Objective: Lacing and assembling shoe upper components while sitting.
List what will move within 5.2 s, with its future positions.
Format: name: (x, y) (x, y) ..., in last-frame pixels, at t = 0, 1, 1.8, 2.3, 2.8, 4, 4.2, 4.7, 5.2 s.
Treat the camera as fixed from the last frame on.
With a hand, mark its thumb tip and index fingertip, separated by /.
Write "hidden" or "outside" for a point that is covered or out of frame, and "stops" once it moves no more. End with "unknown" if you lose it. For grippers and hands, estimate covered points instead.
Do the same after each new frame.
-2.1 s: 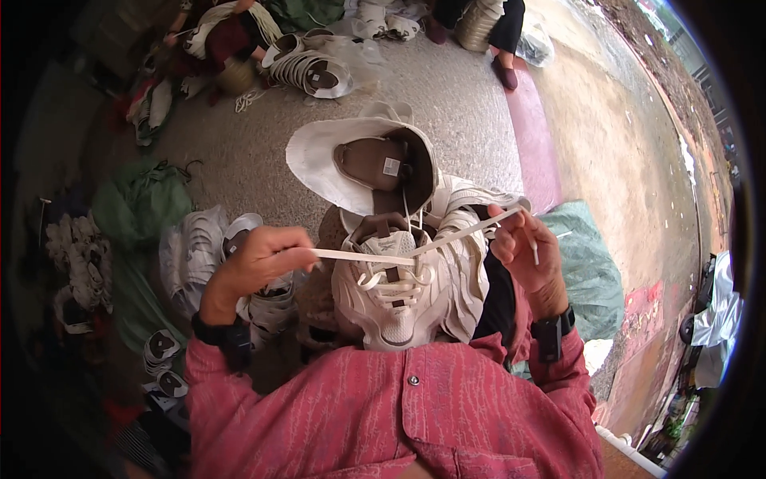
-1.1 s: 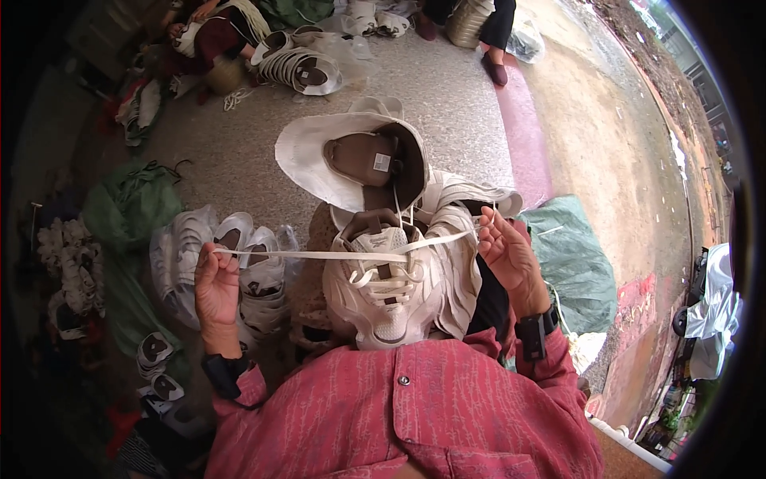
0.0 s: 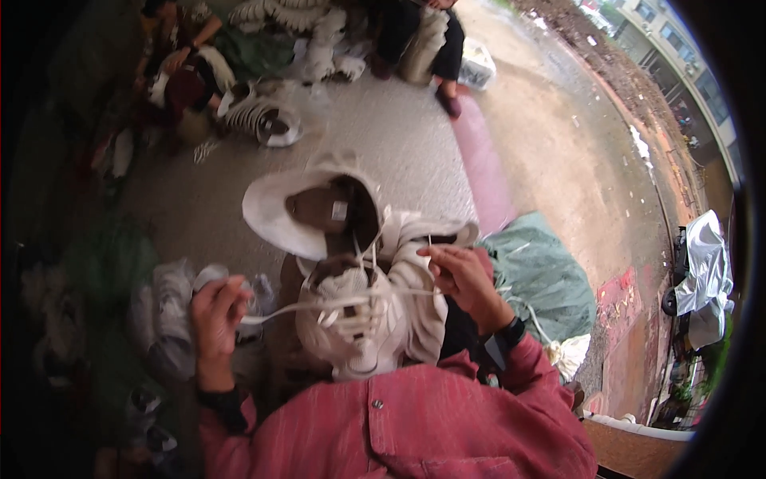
white flat shoelace: (357, 299) (350, 301) (350, 297) (337, 294) (339, 293) (356, 295) (356, 293) (360, 303) (361, 302)
left hand: (233, 282)/(237, 283) (309, 304)/(311, 314) (317, 297)/(310, 299) (297, 309)/(296, 293) (291, 306)/(293, 293) (347, 306)/(335, 298) (328, 316)/(320, 313) (372, 291)/(373, 282) (374, 282)/(371, 278)
right hand: (435, 250)/(421, 254) (397, 281)/(396, 296) (373, 289)/(366, 275) (362, 288)/(354, 276) (366, 285)/(359, 276) (365, 236)/(369, 237) (387, 227)/(393, 229) (389, 292)/(384, 279) (390, 274)/(384, 273)

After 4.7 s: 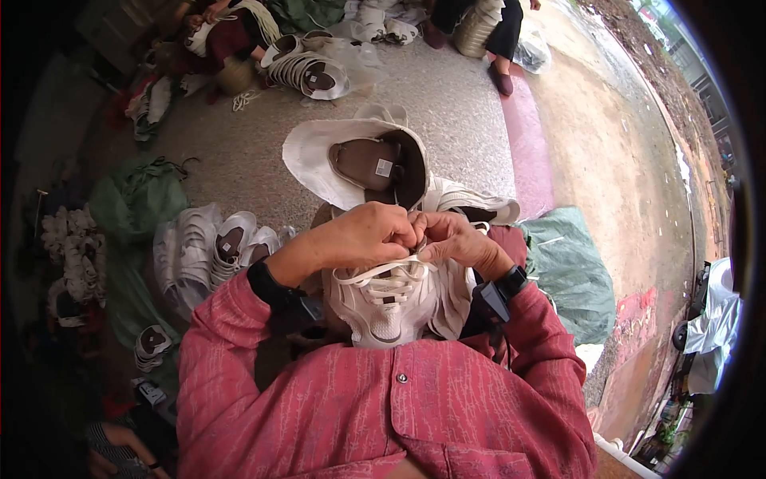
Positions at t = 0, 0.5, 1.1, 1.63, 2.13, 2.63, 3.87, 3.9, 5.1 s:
white shoe upper with brown lining: (383, 287) (384, 288) (381, 279) (386, 229) (335, 154) (364, 153) stops
white flat shoelace: (389, 266) (390, 265) (383, 263) (400, 214) (356, 140) hidden hidden hidden hidden
white shoe upper with brown lining: hidden hidden hidden (377, 301) (370, 275) (373, 274) stops
left hand: (404, 255)/(406, 246) (407, 246)/(405, 241) (330, 315)/(349, 233) (354, 214)/(358, 187) (310, 138)/(297, 144) (361, 194)/(343, 188) (311, 241)/(315, 231) (312, 247)/(318, 238) outside
right hand: (421, 259)/(417, 245) (424, 241)/(418, 239) (438, 264)/(407, 223) (431, 276)/(406, 216) (398, 240)/(401, 223) (410, 220)/(403, 221) (527, 233)/(516, 226) (541, 236)/(531, 228) (545, 357)/(549, 358)

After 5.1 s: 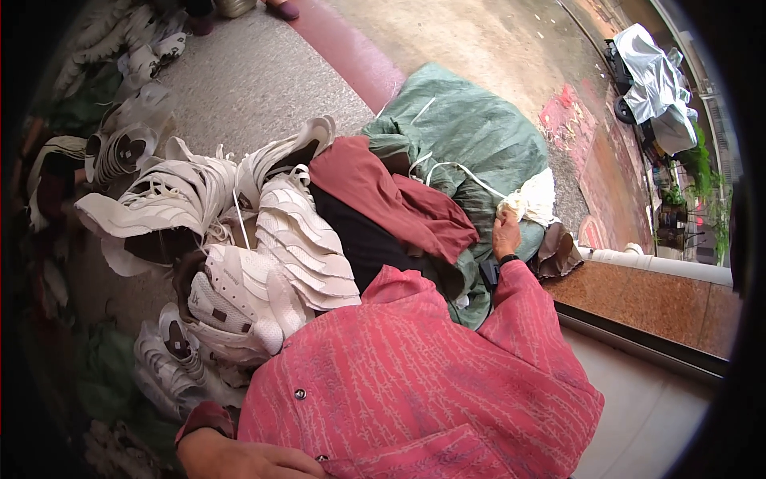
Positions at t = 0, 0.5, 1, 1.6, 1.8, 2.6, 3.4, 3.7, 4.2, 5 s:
white flat shoelace: hidden hidden hidden hidden hidden hidden (467, 172) (467, 172) (454, 174) (176, 291)
left hand: outside outside outside (146, 329)/(174, 309) (151, 304)/(172, 296) (156, 294)/(176, 289) (158, 295)/(177, 290) unknown
right hand: (497, 218)/(501, 215) (496, 217)/(500, 214) (499, 212)/(499, 207) (499, 213)/(501, 209) (502, 211)/(500, 210) (499, 207)/(503, 203) (505, 207)/(506, 209) (500, 210)/(501, 210) (386, 214)/(395, 222) (346, 58)/(339, 65)

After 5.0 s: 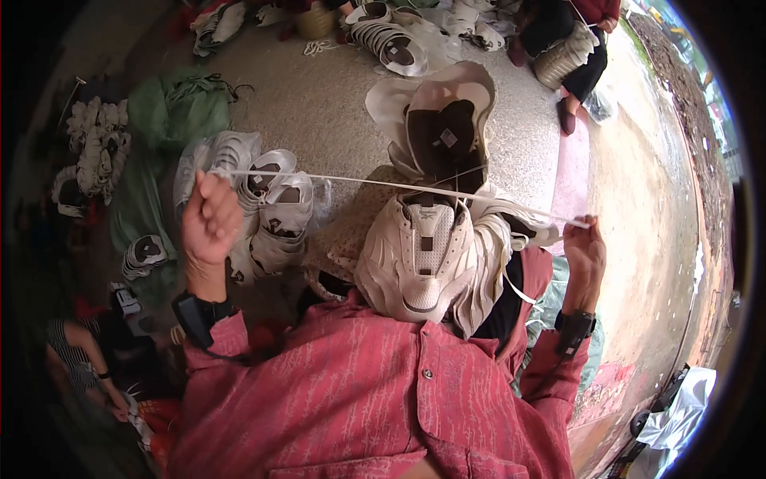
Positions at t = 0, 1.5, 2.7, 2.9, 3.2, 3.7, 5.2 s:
white shoe upper with brown lining: (421, 254) (424, 271) (421, 268) (422, 270) (421, 270) (415, 268) (416, 263)
white flat shoelace: (413, 188) (445, 257) (431, 265) (430, 264) (427, 265) (422, 230) (390, 247)
left hand: (195, 172)/(201, 195) (420, 251)/(429, 241) (422, 266)/(421, 258) (420, 264)/(419, 258) (414, 272)/(418, 260) (405, 267)/(419, 252) (249, 193)/(244, 192)
right hand: (596, 218)/(592, 218) (458, 263)/(454, 254) (447, 274)/(447, 268) (440, 270)/(442, 264) (447, 273)/(445, 264) (432, 264)/(429, 253) (439, 274)/(434, 257)

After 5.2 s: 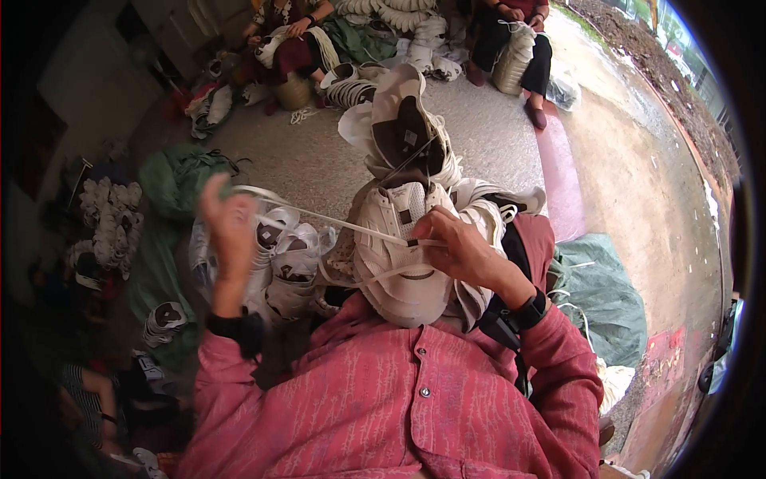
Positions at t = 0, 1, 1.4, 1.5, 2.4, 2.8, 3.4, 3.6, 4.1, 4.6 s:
white flat shoelace: (377, 234) (411, 242) (417, 241) (419, 241) (429, 241) (433, 243) (430, 241) (433, 238) (416, 229) (402, 245)
left hand: (250, 209)/(246, 208) (211, 246)/(218, 240) (145, 295)/(149, 287) (135, 301)/(137, 295) (421, 227)/(421, 229) (426, 226)/(420, 237) (422, 237)/(421, 235) (426, 230)/(426, 229) (399, 214)/(405, 206) (385, 249)/(390, 256)
right hand: (430, 252)/(421, 235) (641, 269)/(645, 261) (623, 269)/(619, 255) (616, 267)/(613, 257) (448, 248)/(446, 245) (444, 244)/(442, 244) (442, 245)/(434, 228) (442, 243)/(444, 229) (436, 241)/(431, 230) (421, 252)/(421, 242)

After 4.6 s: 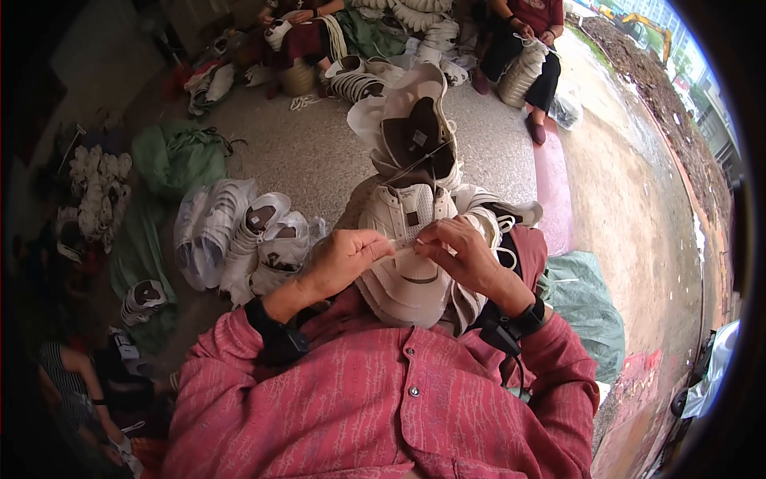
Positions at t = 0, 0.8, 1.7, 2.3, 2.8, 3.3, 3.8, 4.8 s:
white flat shoelace: (405, 244) (405, 249) (408, 246) (411, 246) (403, 245) (404, 252) (412, 241) (416, 232)
left hand: (387, 246)/(391, 253) (391, 254)/(383, 255) (400, 248)/(385, 249) (404, 241)/(403, 215) (392, 252)/(391, 230) (395, 250)/(384, 232) (413, 222)/(413, 212) (417, 217)/(415, 227)
right hand: (424, 253)/(424, 243) (426, 239)/(423, 234) (422, 239)/(421, 236) (425, 234)/(424, 233) (412, 235)/(405, 232) (407, 241)/(404, 247) (411, 191)/(410, 192) (417, 210)/(413, 205)

